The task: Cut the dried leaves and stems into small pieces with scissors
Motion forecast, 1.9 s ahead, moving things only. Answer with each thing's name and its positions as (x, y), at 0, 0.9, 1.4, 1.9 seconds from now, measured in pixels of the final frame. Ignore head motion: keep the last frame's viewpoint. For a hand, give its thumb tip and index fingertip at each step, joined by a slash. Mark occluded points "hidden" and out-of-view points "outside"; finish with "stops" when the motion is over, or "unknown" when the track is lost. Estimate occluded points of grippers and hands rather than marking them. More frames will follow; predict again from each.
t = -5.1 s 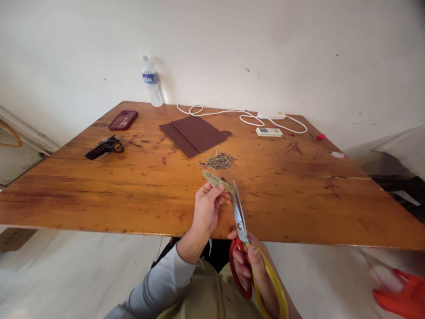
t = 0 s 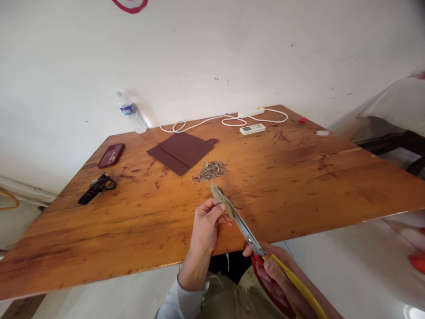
dried green leaf: (221, 199) (225, 203) (211, 196) (211, 196)
left hand: (229, 204)/(224, 211) (231, 207)/(227, 212) (219, 199)/(217, 204) (220, 199)/(217, 204)

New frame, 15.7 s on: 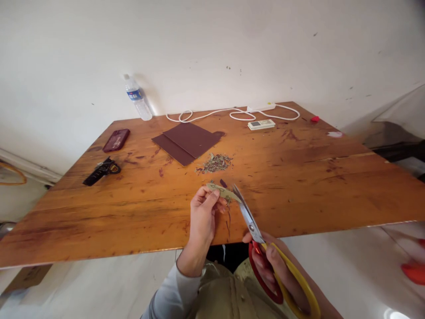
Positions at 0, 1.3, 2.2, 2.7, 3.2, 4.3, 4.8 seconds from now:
dried green leaf: (222, 191) (213, 191) (213, 192) (212, 192) (214, 192) (218, 193) (218, 194)

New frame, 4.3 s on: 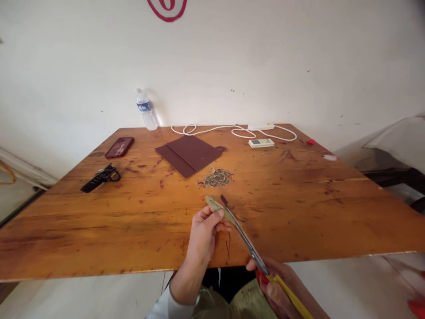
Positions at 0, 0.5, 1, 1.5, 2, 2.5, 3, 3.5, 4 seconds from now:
dried green leaf: (220, 209) (220, 210) (224, 214) (224, 214) (226, 218) (229, 219) (231, 222) stops
left hand: (227, 211)/(223, 215) (227, 212)/(225, 217) (230, 216)/(228, 220) stops
right hand: (264, 277)/(250, 273) (260, 284)/(251, 274) (261, 286)/(251, 273) (267, 286)/(250, 272) (264, 286)/(253, 272) (263, 281)/(255, 273) (263, 283)/(253, 273) (273, 282)/(253, 271) (268, 277)/(252, 268)

